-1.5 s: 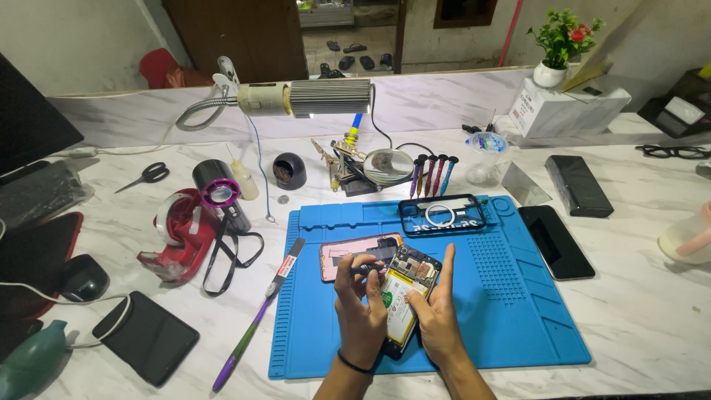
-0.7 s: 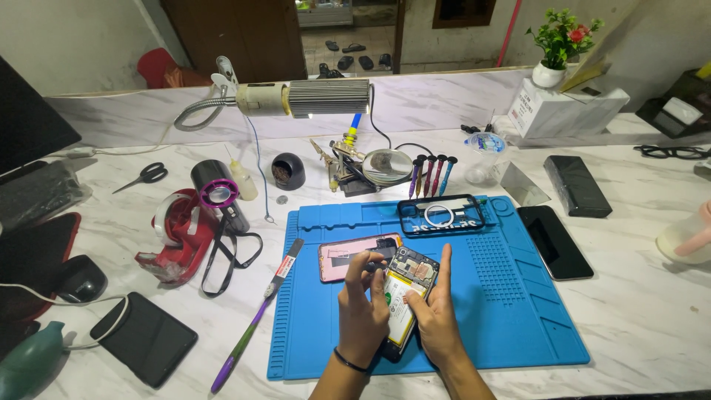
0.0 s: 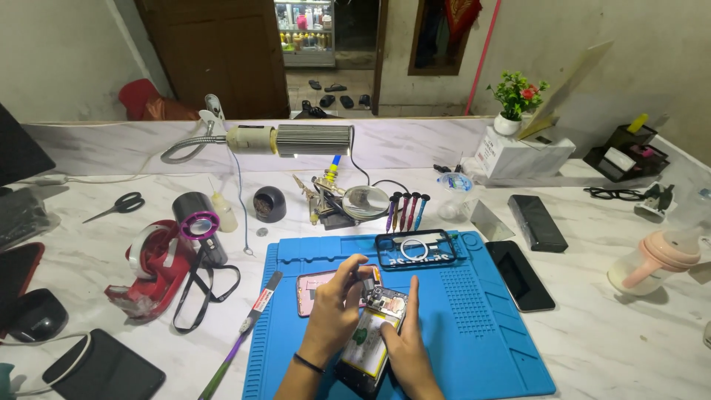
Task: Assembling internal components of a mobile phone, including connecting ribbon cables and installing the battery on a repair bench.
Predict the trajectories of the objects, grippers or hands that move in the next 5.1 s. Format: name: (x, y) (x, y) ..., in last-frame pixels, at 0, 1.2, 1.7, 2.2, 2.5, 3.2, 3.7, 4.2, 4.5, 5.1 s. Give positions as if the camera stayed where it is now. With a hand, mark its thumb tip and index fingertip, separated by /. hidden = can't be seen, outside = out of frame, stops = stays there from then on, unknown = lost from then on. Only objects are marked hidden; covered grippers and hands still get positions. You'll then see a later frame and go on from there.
left hand: (358, 285)/(367, 260) (368, 278)/(370, 257) (366, 273)/(359, 255) (378, 274)/(371, 259) (366, 283)/(373, 259) (371, 283)/(374, 260) (371, 282)/(375, 261) (362, 282)/(363, 257) (370, 279)/(360, 258) (364, 282)/(353, 262)

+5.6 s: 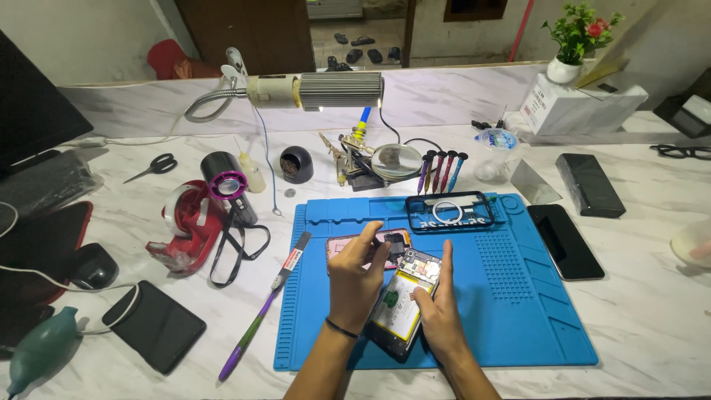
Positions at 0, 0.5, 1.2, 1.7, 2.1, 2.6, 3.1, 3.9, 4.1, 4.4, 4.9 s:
silver precision screwdriver: (380, 247) (343, 242) (290, 236) (268, 273) (253, 298) stops
green rubber air blower: (43, 349) (43, 349) (43, 349) (43, 349) (43, 349) (18, 341) outside (382, 254) (395, 254) (387, 248) (386, 249)
left hand: (388, 245)/(382, 225) (395, 244)/(391, 223) (312, 243)/(290, 208) (262, 290)/(260, 282) (238, 278)/(235, 257) (71, 350)/(55, 328) (18, 330)/outside (352, 208)/(378, 221) (362, 210)/(375, 229) (354, 204)/(377, 216) (352, 203)/(365, 224)

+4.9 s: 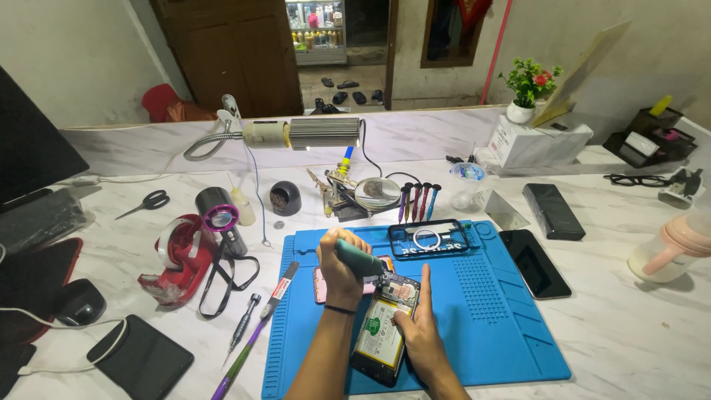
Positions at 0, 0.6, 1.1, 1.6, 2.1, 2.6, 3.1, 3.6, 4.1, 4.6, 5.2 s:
green rubber air blower: (359, 260) (360, 259) (359, 260) (363, 264) (371, 264) (369, 263) (364, 267) (361, 268) (365, 273) (370, 273) (372, 267)
left hand: (337, 231)/(348, 250) (340, 229)/(355, 247) (340, 232)/(348, 254) (343, 235)/(354, 256) (355, 237)/(373, 252) (352, 235)/(377, 249) (345, 239)/(367, 252) (339, 240)/(354, 257) (347, 245)/(355, 264) (353, 243)/(374, 259) (356, 238)/(375, 253)

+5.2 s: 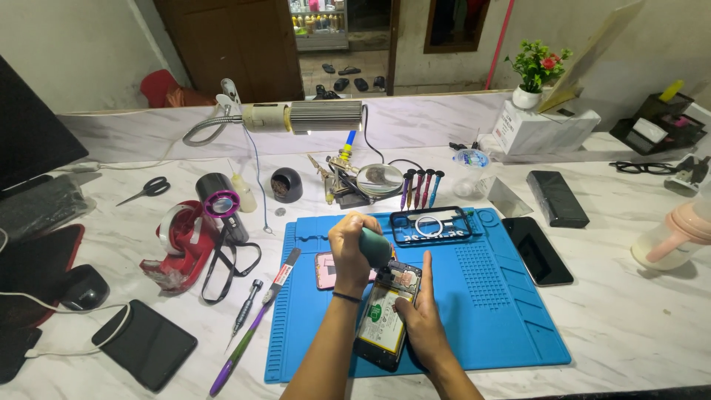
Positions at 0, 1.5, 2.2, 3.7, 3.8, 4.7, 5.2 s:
opened smartphone with exposed battery: (387, 314) (388, 313) (389, 314) (401, 312) stops
silver precision screwdriver: (246, 310) (246, 310) (246, 310) (246, 310) (246, 310) (244, 299) (244, 293)
green rubber air blower: (374, 248) (356, 243) (367, 247) outside hidden hidden hidden
left hand: (359, 220)/(377, 236) (332, 219)/(347, 238) (346, 219)/(365, 237) outside outside (272, 275)/(275, 267) (249, 293)/(245, 277)

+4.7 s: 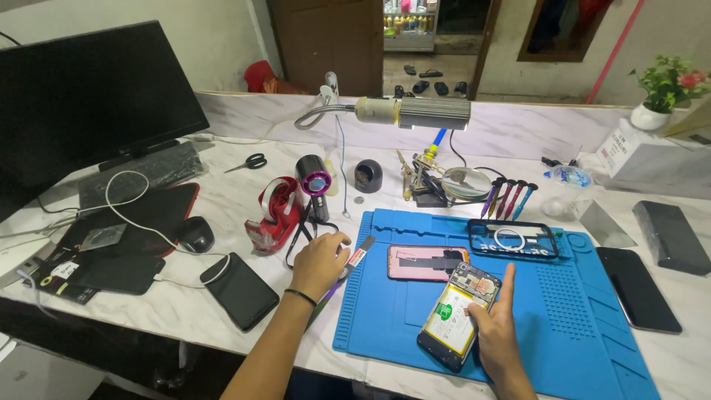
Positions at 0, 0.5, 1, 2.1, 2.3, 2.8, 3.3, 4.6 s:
opened smartphone with exposed battery: (458, 316) (460, 315) (459, 315) (468, 310) stops
silver precision screwdriver: (316, 269) (315, 264) (303, 276) stops
pink phone back cover: (427, 263) (427, 263) (427, 263) (427, 263) (427, 265) (424, 266) (415, 275) (420, 278)
left hand: (344, 251)/(346, 245) (320, 264)/(318, 250) (403, 256)/(403, 249) (395, 267)/(394, 264) (405, 250)/(405, 241) (396, 245)/(395, 251) (395, 255)/(396, 240) (185, 254)/(160, 227)
right hand: (468, 301)/(513, 266) (468, 301)/(514, 265) (468, 302)/(513, 265) (482, 298)/(526, 268) (483, 301)/(506, 265) (483, 302)/(481, 279) stops

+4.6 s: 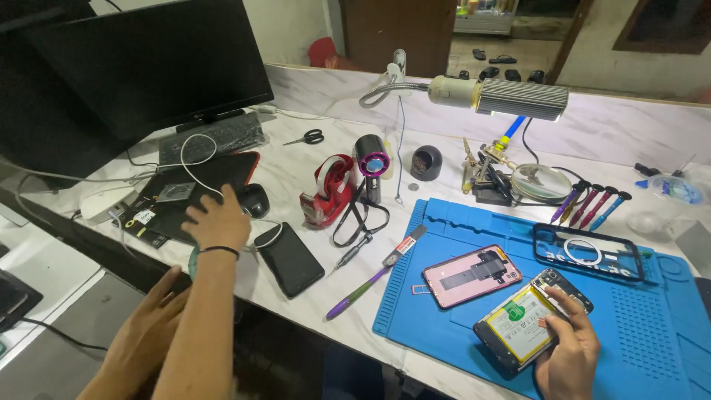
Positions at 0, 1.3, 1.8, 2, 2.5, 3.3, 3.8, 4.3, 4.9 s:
opened smartphone with exposed battery: (532, 322) (564, 329) (559, 333) (559, 330) (566, 326) stops
green rubber air blower: (197, 262) (489, 228) (450, 266) (454, 256) (434, 278) (503, 301) (522, 232) (548, 229) (428, 213)
pink phone back cover: (471, 276) (471, 276) (471, 282) (470, 278) (472, 243) (527, 291) (513, 298) stops
left hand: (246, 218)/(227, 189) (454, 181)/(480, 207) (467, 281)/(445, 261) (447, 258)/(443, 257) (453, 257)/(450, 268) (510, 301)/(498, 312) (479, 196)/(520, 209) (520, 195)/(527, 222) (386, 204)/(403, 193)
right hand: (548, 314)/(547, 293) (568, 325)/(578, 298) (563, 326)/(571, 300) (559, 327)/(557, 304) (567, 320)/(554, 305) (558, 313)/(544, 301) (551, 311)/(544, 327) (548, 311)/(547, 338) (551, 311)/(555, 341)

